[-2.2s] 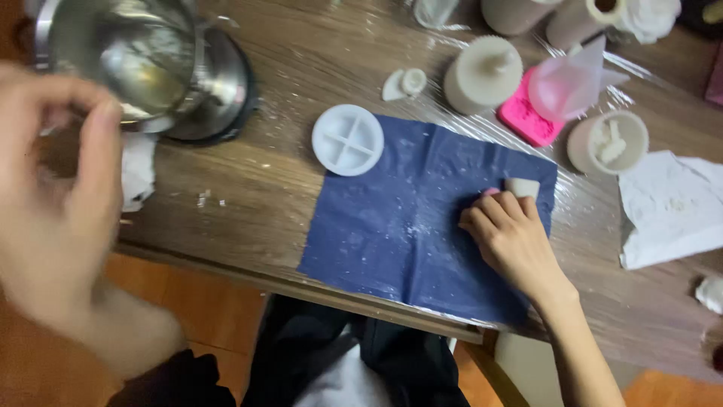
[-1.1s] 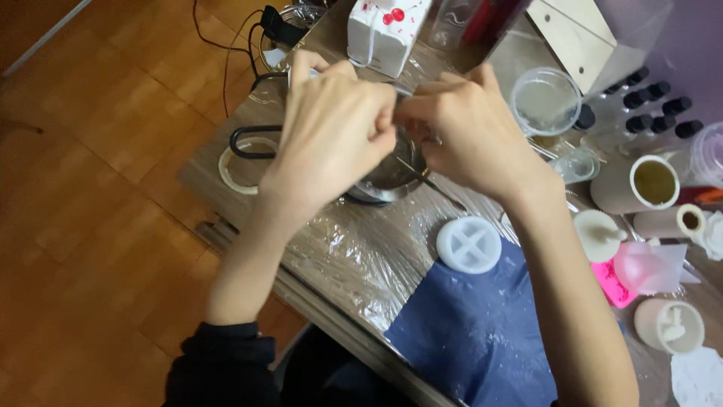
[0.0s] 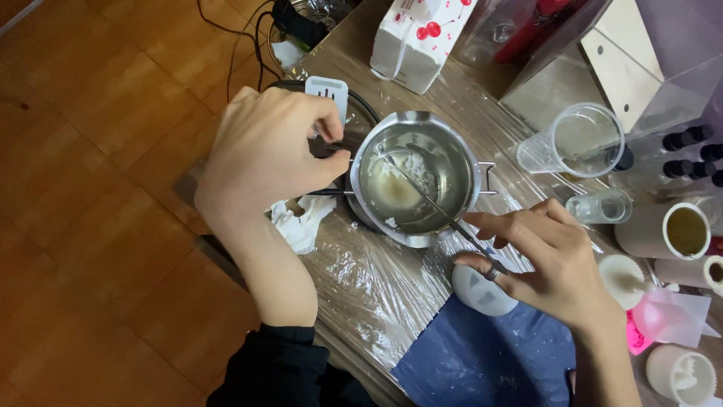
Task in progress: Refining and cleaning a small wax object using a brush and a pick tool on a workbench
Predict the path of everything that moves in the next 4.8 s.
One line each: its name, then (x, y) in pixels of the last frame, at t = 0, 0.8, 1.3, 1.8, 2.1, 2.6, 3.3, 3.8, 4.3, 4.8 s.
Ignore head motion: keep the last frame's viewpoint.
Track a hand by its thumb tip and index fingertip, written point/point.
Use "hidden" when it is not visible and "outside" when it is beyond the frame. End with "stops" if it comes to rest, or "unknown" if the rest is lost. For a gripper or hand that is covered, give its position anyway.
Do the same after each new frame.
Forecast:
thin metal pick tool: (450, 222) (463, 217) (484, 197) (508, 196) (533, 221) (573, 362) (527, 348) (567, 374) (532, 360) outside
left hand: (342, 152)/(334, 145) (366, 104)/(380, 127) (398, 126)/(431, 118) (410, 119)/(445, 99) (471, 304)/(398, 313) (405, 392)/outside (427, 342)/(415, 363) stops
right hand: (461, 266)/(467, 224) (475, 244)/(476, 228) (510, 211)/(498, 209) (579, 238)/(561, 229) (619, 279)/(602, 256) (590, 383)/(579, 374) (546, 381)/(539, 383) outside (558, 406)/outside outside

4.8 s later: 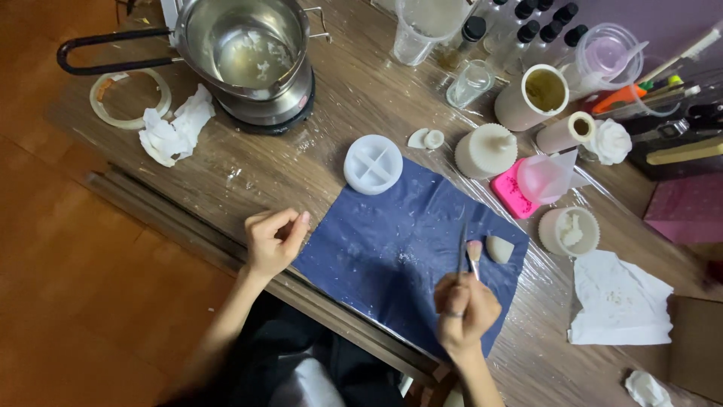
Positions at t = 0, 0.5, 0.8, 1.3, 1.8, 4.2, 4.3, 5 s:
thin metal pick tool: (462, 254) (396, 247) (372, 251) hidden hidden (323, 47) (279, 7) outside
left hand: (305, 212)/(295, 237) (303, 218)/(292, 241) (294, 220)/(283, 243) (296, 217)/(284, 242) (303, 217)/(294, 240) (204, 235)/(209, 247) (211, 229)/(210, 261) (215, 237)/(211, 251)
right hand: (455, 280)/(451, 257) (402, 282)/(391, 307) (375, 313)/(374, 322) (424, 341)/(420, 349) (421, 318)/(410, 307) (363, 44)/(371, 67) outside/(317, 21) outside/(274, 15)

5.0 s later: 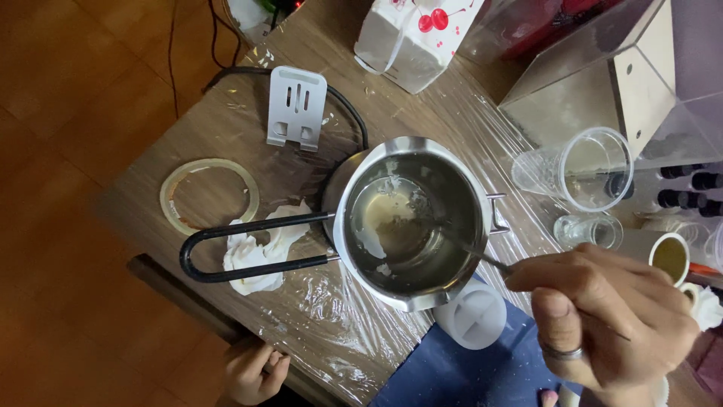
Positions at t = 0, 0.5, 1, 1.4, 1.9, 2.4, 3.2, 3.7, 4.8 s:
thin metal pick tool: (503, 267) (517, 250) (491, 233) (497, 263) (510, 245) (531, 254) (502, 267) (496, 265) (544, 363)
left hand: (284, 357)/(274, 366) (285, 353)/(275, 363) (284, 351)/(278, 353) (286, 350)/(283, 346) (284, 348)/(277, 358) (287, 347)/(276, 361) (284, 344)/(281, 340) (330, 366)/(321, 376) outside
right hand: (557, 295)/(521, 289) (590, 288)/(535, 271) (549, 263)/(500, 259) (553, 280)/(506, 281) (560, 272)/(503, 261) (599, 293)/(534, 265) (560, 281)/(513, 268) (549, 287)/(512, 278) outside/(572, 393)

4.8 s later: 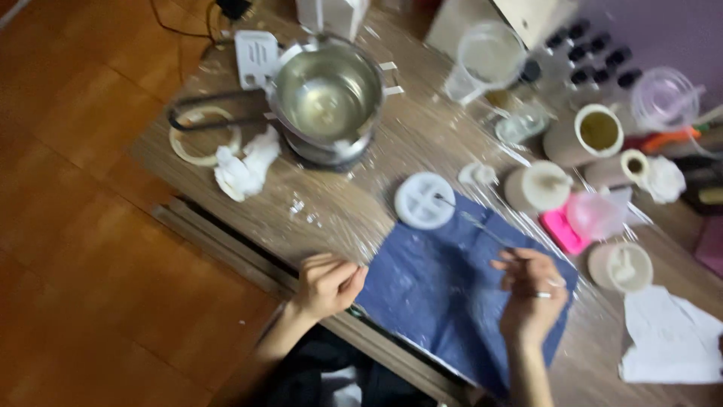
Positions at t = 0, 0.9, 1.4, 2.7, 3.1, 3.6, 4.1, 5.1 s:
thin metal pick tool: (488, 232) (474, 251) (472, 247) (476, 245) (472, 250) (476, 248) (475, 247) (525, 248)
left hand: (363, 268)/(342, 288) (436, 238)/(435, 194) (437, 230)/(433, 196) (438, 228)/(427, 208) (434, 229)/(426, 208) (438, 229)/(425, 209) (438, 227)/(424, 211) (334, 368)/outside
right hand: (533, 261)/(519, 253) (494, 276)/(482, 262) (493, 272)/(481, 257) (496, 264)/(479, 253) (496, 267)/(477, 259) (498, 262)/(479, 255) (499, 263)/(480, 254) (525, 268)/(525, 239)

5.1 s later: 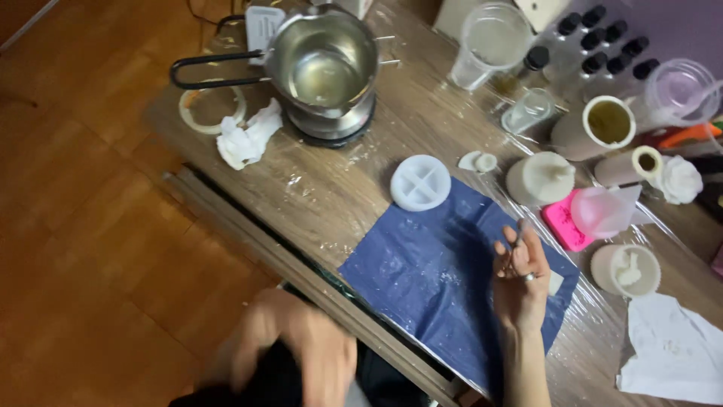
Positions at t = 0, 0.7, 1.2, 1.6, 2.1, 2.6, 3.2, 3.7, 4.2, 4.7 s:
thin metal pick tool: (520, 235) (463, 224) (458, 235) (456, 233) (455, 233) (459, 230) (473, 224) (483, 223) (487, 211) (474, 212)
steel melting pot with black handle: (322, 62) (322, 62) (322, 62) (323, 62) (324, 60) (325, 70) (365, 96) (383, 116) (374, 110) (323, 50)
left hand: (291, 307)/(323, 353) (267, 225)/(275, 233) (272, 108)/(260, 19) (266, 104)/(258, 63) (284, 120)/(282, 112) (294, 134)/(287, 139) (319, 179)/(320, 166) (327, 191)/(330, 179) (323, 186)/(324, 174) (269, 97)/(283, 111)
right hand: (518, 255)/(521, 228) (494, 250)/(480, 231) (488, 255)/(469, 247) (487, 254)/(466, 247) (488, 253)/(467, 245) (489, 253)/(470, 243) (498, 252)/(480, 241) (503, 245)/(483, 232) (511, 244)/(490, 231) (503, 242)/(481, 230)

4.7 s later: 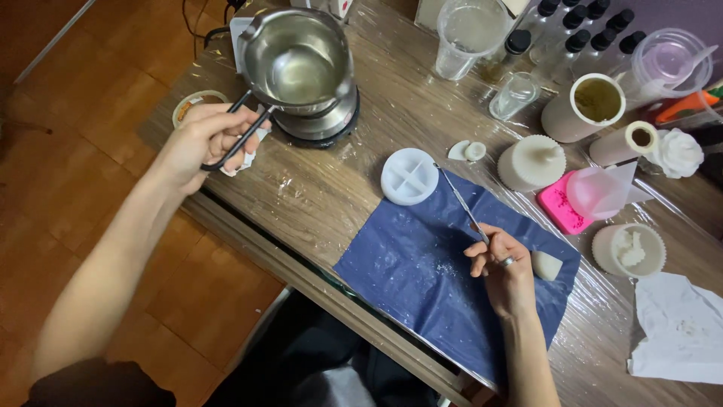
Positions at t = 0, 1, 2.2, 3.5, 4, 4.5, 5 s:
thin metal pick tool: (465, 208) (458, 210) hidden hidden (430, 211) (434, 209) (416, 221)
left hand: (247, 111)/(263, 124) (218, 185)/(234, 201) (363, 238)/(354, 254) (364, 247)/(354, 261) (379, 239)/(375, 240) (414, 184)/(406, 143) (404, 169)/(412, 168)
right hand: (496, 237)/(475, 225) (490, 235)/(476, 214) (479, 247)/(464, 263) (439, 249)/(424, 264) (438, 242)/(419, 257) (431, 258)/(419, 253) (427, 263)/(416, 263)

